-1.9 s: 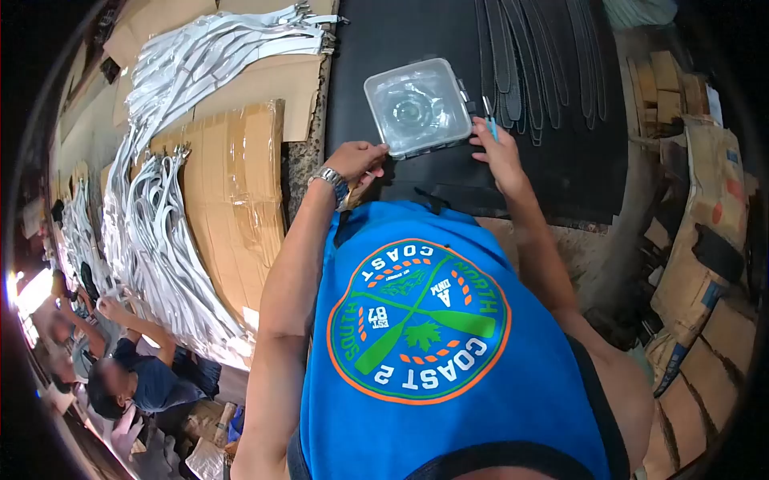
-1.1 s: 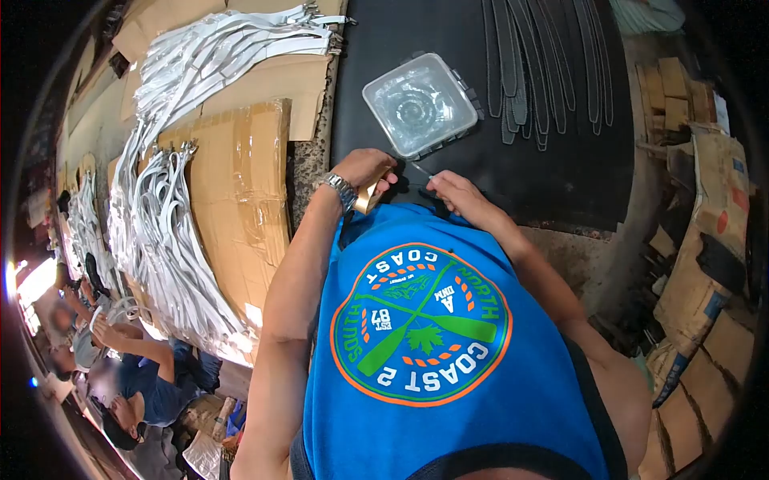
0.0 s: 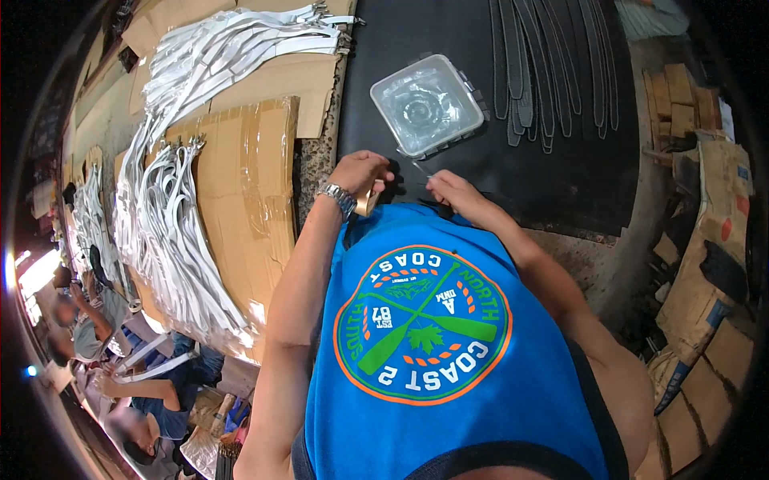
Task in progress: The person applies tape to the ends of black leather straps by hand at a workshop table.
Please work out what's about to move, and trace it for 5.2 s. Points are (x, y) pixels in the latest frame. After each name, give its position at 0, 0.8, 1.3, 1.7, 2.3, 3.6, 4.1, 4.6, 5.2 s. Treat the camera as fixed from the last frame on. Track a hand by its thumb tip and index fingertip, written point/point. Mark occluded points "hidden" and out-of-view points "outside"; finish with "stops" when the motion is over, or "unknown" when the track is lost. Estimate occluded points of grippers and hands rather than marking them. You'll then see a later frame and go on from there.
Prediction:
roll of tape: (367, 202) (386, 207) (386, 211) (386, 214) (388, 191) (386, 184) stops
blue-handled thread snips: (425, 173) (454, 160) (416, 173) (411, 168) (422, 134) (421, 117) (418, 121) (432, 169) (422, 160)
left hand: (384, 159)/(387, 162) (414, 169)/(418, 174) (411, 184)/(413, 189) (403, 187)/(406, 183) (405, 154)/(403, 166) (405, 150)/(404, 158) (409, 151)/(405, 159) stops
right hand: (431, 179)/(429, 189) (443, 171)/(445, 158) (412, 183)/(420, 175) (415, 181)/(413, 166) (417, 147)/(422, 135) (418, 130)/(430, 123) (415, 134)/(431, 120) (437, 178)/(432, 186) (426, 164)/(420, 176)

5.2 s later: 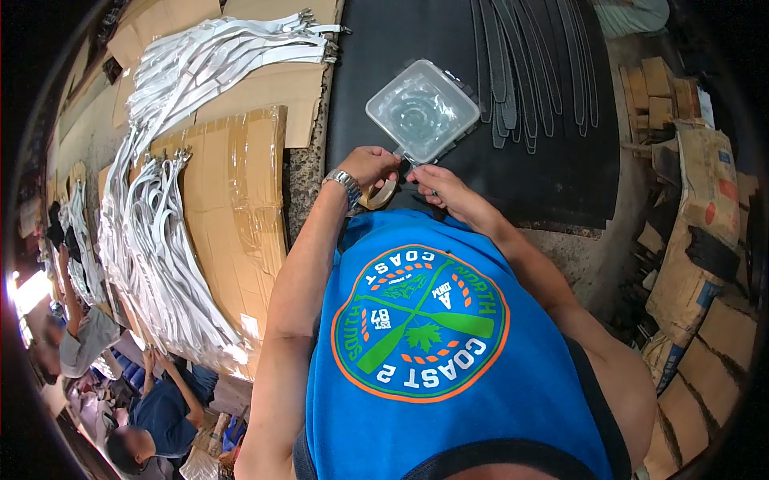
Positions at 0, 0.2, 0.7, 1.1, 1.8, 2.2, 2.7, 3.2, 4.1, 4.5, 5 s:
clear square plastic container: (423, 110) (423, 110) (423, 110) (423, 110) (422, 112) (409, 119) stops
roll of tape: (379, 190) (378, 189) (371, 194) (358, 168) (357, 130) (349, 157) (346, 191) (301, 180) (635, 431) (648, 413) (661, 395)
blue-handled thread snips: (412, 166) (412, 165) (413, 177) (472, 168) (492, 115) (475, 104) (496, 143) (507, 150) (511, 148) stops
left hand: (401, 157)/(395, 167) (400, 157)/(394, 167) (392, 164)/(386, 173) (349, 140)/(352, 142) (350, 102)/(350, 102) (339, 128)/(338, 126) (328, 163)/(332, 161) (319, 178)/(317, 171) outside/(663, 421) outside outside/(656, 450)
right hand: (417, 169)/(410, 181) (415, 168)/(409, 180) (415, 181)/(413, 190) (465, 176)/(458, 183) (489, 115)/(474, 113) (471, 105)/(455, 106) (492, 144)/(480, 146) (502, 151)/(490, 150) stops

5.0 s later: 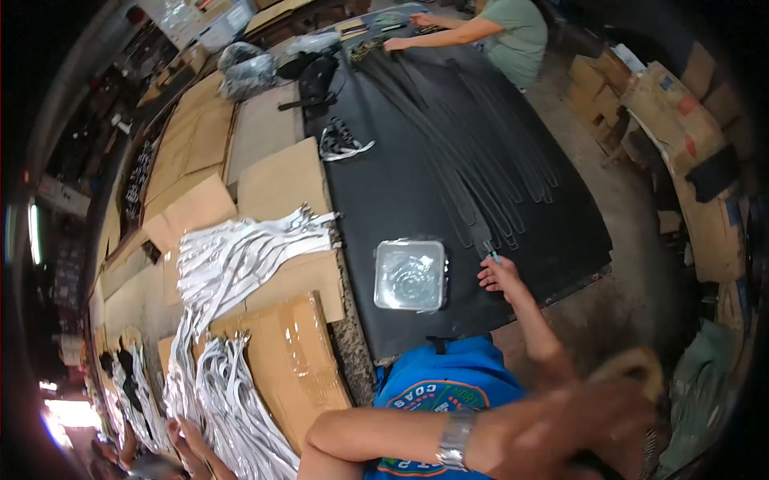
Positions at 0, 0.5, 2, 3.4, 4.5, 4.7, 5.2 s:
roll of tape: (627, 378) (419, 320) (427, 335) (413, 341) (405, 366) (421, 353) (404, 350)
blue-handled thread snips: (493, 252) (491, 260) (544, 231) (427, 313) (418, 322) (417, 319) (419, 316)
left hand: outside/(656, 417) (424, 325)/(420, 313) (424, 334)/(421, 325) (424, 334)/(420, 325) (414, 335)/(415, 334) (416, 336)/(416, 332) (405, 337)/(400, 335)
right hand: (489, 257)/(483, 266) (486, 264)/(481, 270) (542, 235)/(546, 231) (420, 324)/(417, 311) (421, 335)/(422, 324) (419, 332)/(418, 322) (415, 324)/(414, 316)

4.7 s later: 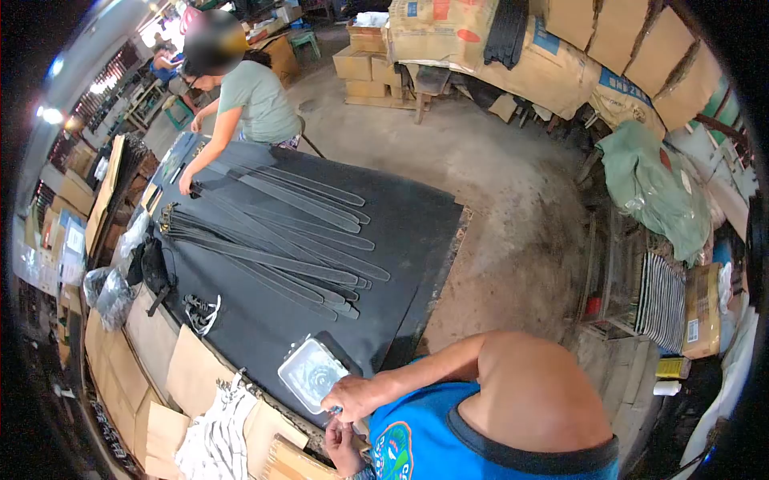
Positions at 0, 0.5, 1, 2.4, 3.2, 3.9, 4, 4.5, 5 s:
blue-handled thread snips: (333, 412) (334, 407) (330, 381) (355, 387) (349, 396) (347, 397) (347, 397) (360, 389) (351, 393)
left hand: (343, 423)/(343, 418) (341, 426)/(342, 425) (335, 415)/(345, 416) (339, 404)/(348, 406) stops
right hand: (342, 419)/(336, 412) (335, 415)/(333, 408) (330, 391)/(324, 383) (357, 397)/(355, 392) (347, 392)/(359, 397) (345, 393)/(356, 398) (346, 392)/(356, 398) (358, 386)/(371, 389) (352, 390)/(358, 395)

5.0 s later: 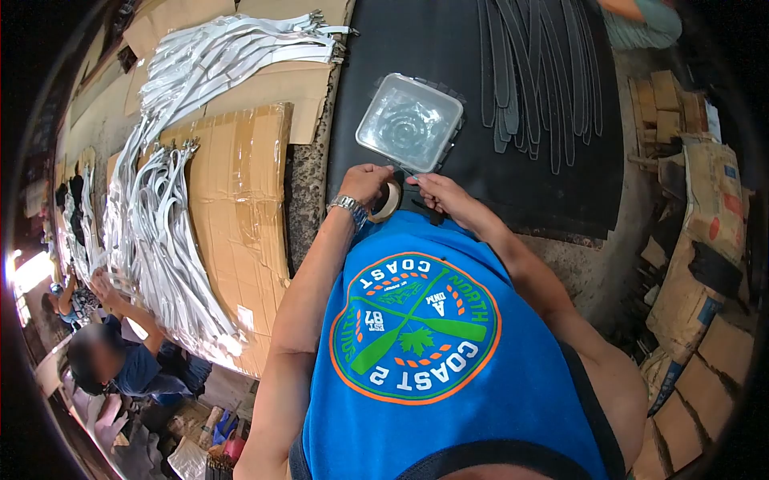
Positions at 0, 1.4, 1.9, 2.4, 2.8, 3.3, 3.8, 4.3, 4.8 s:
roll of tape: (383, 199) (367, 198) (374, 187) (378, 186) (378, 189) (372, 191) stops
blue-handled thread snips: (410, 175) (444, 178) (415, 125) (388, 128) (386, 129) (383, 132) (408, 180) (394, 175) (396, 172)
left hand: (391, 167)/(386, 178) (367, 165)/(368, 175) (375, 156)/(380, 162) (378, 156)/(381, 160) (377, 159)/(381, 163) (377, 165)/(378, 173) stops
right hand: (420, 177)/(407, 183) (458, 184)/(444, 190) (406, 143)/(412, 131) (388, 145)/(393, 127) (385, 146)/(394, 130) (385, 151)/(392, 130) (417, 187)/(412, 197) (402, 176)/(395, 189) (405, 177)/(399, 190)

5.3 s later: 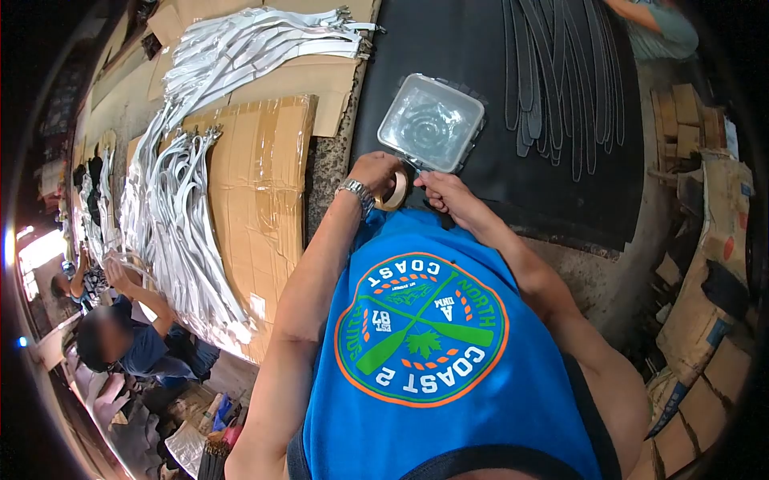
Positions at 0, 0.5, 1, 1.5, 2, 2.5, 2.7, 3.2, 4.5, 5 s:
roll of tape: (392, 190) (391, 190) (391, 191) (373, 176) (402, 189) (406, 198) stops
blue-handled thread snips: (417, 168) (414, 168) (413, 165) (480, 176) (453, 154) (414, 151) (412, 154) (406, 136) (429, 177) (422, 166)
left hand: (399, 161)/(397, 167) (399, 162)/(400, 167) (399, 164)/(398, 168) (370, 144)/(373, 147) (400, 158)/(410, 164) (408, 168)/(414, 174) (411, 172)/(415, 174) (408, 166)/(412, 165) stops
right hand: (425, 172)/(419, 185) (422, 168)/(412, 180) (422, 168)/(415, 180) (489, 185)/(476, 193) (440, 163)/(442, 153) (417, 162)/(421, 159) (416, 164)/(419, 159) (413, 149)/(418, 142) (441, 181)/(434, 188) (434, 166)/(429, 179)

